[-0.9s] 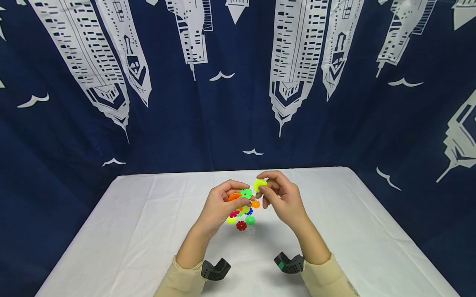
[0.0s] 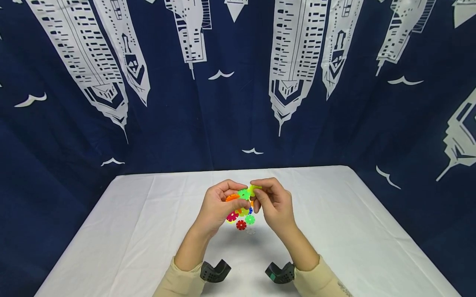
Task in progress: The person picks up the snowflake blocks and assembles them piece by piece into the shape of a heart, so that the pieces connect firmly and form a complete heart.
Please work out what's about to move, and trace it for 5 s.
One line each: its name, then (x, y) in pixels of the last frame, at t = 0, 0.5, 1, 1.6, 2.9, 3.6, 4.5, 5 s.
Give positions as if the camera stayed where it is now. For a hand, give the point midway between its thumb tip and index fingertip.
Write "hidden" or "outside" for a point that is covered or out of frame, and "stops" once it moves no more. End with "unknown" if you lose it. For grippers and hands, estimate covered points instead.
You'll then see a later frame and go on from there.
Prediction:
multicolored snowflake block chain: (234, 198) (233, 198) (232, 198) (236, 199) (238, 206) (235, 206) (234, 217) (234, 216)
yellow snowflake block: (254, 189) (252, 190) (249, 190) (251, 189) (240, 183) (239, 184) (238, 195) (240, 194)
left hand: (254, 195) (253, 196) (253, 197) (254, 192) (246, 185) (244, 184) (251, 195) (251, 194)
right hand: (258, 188) (256, 188) (254, 190) (260, 188) (257, 219) (256, 219) (256, 219) (257, 214)

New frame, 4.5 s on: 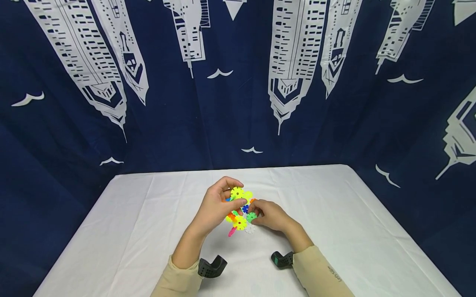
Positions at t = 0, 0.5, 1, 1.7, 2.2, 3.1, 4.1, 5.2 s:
green snowflake block: (252, 217) (252, 214) (258, 191) (256, 185) (252, 189) (247, 191) (245, 192) (241, 192)
right hand: (256, 218) (257, 213) (263, 193) (262, 184) (258, 187) (254, 188) (254, 191) (253, 230)

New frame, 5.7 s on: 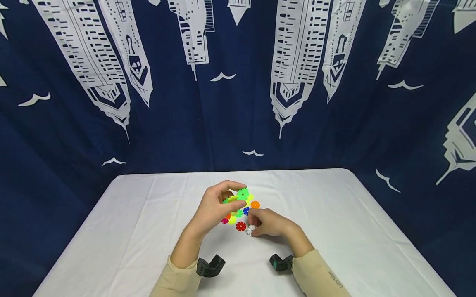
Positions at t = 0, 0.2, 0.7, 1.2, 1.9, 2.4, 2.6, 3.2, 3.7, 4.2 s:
white snowflake block: (251, 230) (250, 230) (255, 204) (259, 187) (256, 188) stops
right hand: (256, 231) (255, 229) (258, 206) (263, 187) (259, 188) stops

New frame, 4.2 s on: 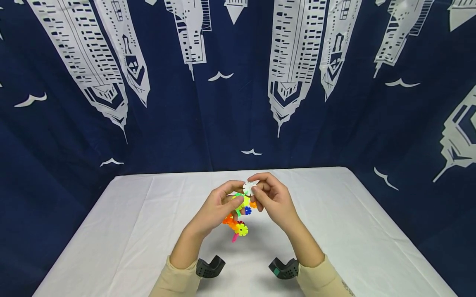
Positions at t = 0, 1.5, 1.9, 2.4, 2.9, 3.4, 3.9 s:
multicolored snowflake block chain: (229, 219) (225, 224) (225, 224) (223, 224) (222, 224) stops
red snowflake block: (241, 224) (240, 225) (242, 221) (252, 201) (257, 184) (255, 186) (252, 185)
right hand: (256, 186) (243, 226) (244, 223) (251, 205) (261, 181) (259, 184) (258, 185)

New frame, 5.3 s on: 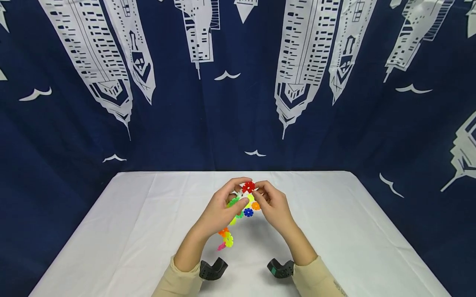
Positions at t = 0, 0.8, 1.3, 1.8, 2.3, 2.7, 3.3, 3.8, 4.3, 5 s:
multicolored snowflake block chain: (226, 229) (229, 224) (227, 223) (228, 218) (229, 226) (228, 228) (227, 229) (225, 229) (229, 228) (222, 226)
red snowflake block: (248, 187) (240, 185) (238, 184) (240, 188) (247, 195) (249, 197) (249, 197) (248, 199) (248, 197) (239, 194)
blue snowflake block: (248, 212) (249, 215) (251, 215) (258, 193) (262, 186) (259, 190) (257, 191) (254, 193) (252, 191) (238, 181)
left hand: (255, 192) (253, 190) (249, 184) (251, 190) (257, 198) (260, 201) (259, 201) (257, 203) (257, 198) (244, 180)
right hand: (257, 191) (253, 215) (255, 216) (261, 194) (268, 183) (265, 187) (261, 189) (257, 192) (256, 188) (267, 185)

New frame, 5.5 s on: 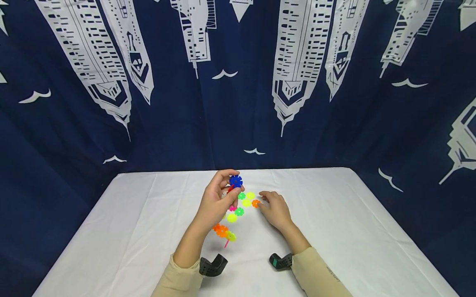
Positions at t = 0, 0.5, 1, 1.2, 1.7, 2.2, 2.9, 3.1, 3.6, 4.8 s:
multicolored snowflake block chain: (219, 228) (220, 229) (219, 230) (218, 230) (216, 232) (217, 232) (217, 234) (217, 235) (217, 237) (241, 197)
red snowflake block: (231, 189) (233, 191) (231, 192) (230, 193) (232, 194) (233, 194) (239, 197) (239, 197) (240, 197) (267, 179)
blue snowflake block: (236, 181) (238, 183) (237, 184) (237, 185) (239, 188) (240, 187) (247, 192) (248, 193) (247, 194) (278, 176)
orange snowflake block: (256, 203) (257, 203) (257, 205) (258, 205) (257, 197) (263, 183) (263, 183) (259, 187) (258, 188) (291, 174)
left hand: (245, 182) (248, 183) (248, 184) (248, 185) (252, 187) (250, 188) (256, 193) (257, 194) (257, 196) (247, 199)
right hand: (264, 199) (261, 204) (262, 205) (262, 204) (262, 194) (268, 183) (267, 180) (261, 184) (261, 185) (294, 170)

